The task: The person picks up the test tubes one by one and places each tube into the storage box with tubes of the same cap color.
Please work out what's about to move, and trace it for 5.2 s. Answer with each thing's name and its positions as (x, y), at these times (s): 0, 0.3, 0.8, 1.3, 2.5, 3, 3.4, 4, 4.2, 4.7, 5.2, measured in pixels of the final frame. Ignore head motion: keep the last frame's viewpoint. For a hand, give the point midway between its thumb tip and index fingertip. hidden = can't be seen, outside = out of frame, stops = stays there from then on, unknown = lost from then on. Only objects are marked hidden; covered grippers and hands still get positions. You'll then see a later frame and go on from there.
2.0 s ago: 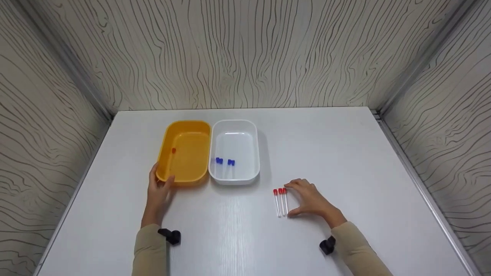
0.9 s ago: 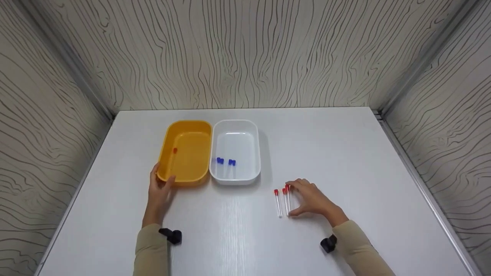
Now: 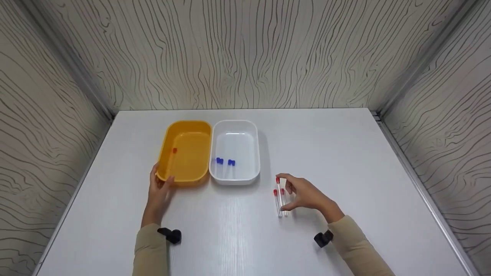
red-capped test tube: (279, 192) (269, 188) (244, 177) (223, 173) (203, 163) (203, 163) (176, 160) stops
right hand: (284, 199) (272, 194) (249, 184) (228, 180) (207, 170) (207, 169) (209, 170) (213, 172) (214, 174) (220, 180) (235, 184)

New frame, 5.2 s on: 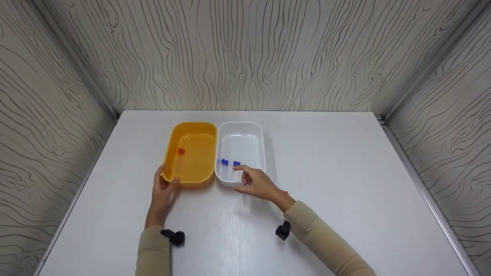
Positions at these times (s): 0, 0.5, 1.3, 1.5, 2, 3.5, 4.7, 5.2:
red-capped test tube: (287, 203) (287, 203) (287, 203) (287, 203) (287, 203) (288, 202) (272, 184) (261, 179)
right hand: (239, 186) (257, 193) (285, 200) (290, 201) (293, 208) (293, 209) (277, 191) (266, 186)

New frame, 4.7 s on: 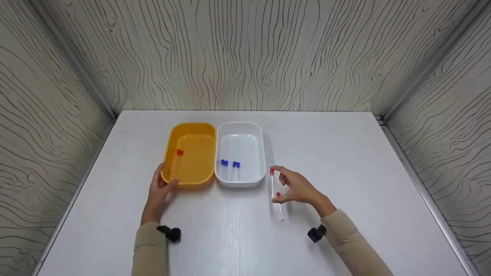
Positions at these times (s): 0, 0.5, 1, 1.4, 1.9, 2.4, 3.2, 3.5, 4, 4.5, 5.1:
red-capped test tube: (273, 186) (261, 181) (246, 176) (235, 174) (223, 168) (214, 168) (210, 163) (210, 164) (211, 165) (186, 156) (186, 156)
right hand: (277, 191) (266, 186) (249, 182) (240, 180) (229, 176) (219, 174) (214, 170) (215, 171) (215, 172) (215, 172) (219, 173)

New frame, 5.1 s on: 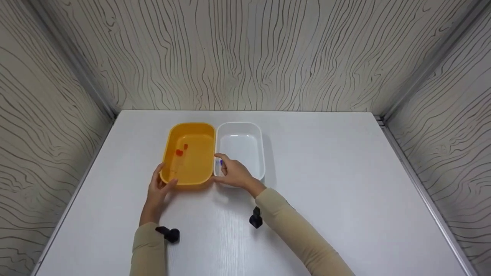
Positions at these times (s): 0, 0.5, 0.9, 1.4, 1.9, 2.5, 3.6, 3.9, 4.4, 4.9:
right hand: (218, 174) (225, 178) (235, 183) (249, 184) (260, 189) (272, 196) (283, 213) (283, 214) (283, 214) (280, 209)

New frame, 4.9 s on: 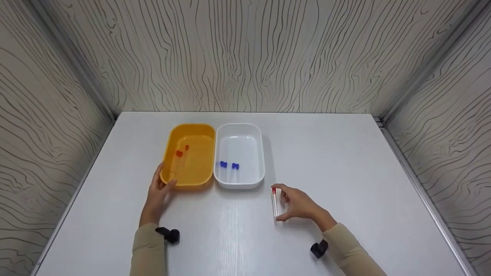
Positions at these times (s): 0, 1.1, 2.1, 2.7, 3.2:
red-capped test tube: (275, 203) (247, 181) (215, 168) (208, 166) (207, 166)
right hand: (279, 210) (250, 188) (219, 175) (213, 172) (212, 171)

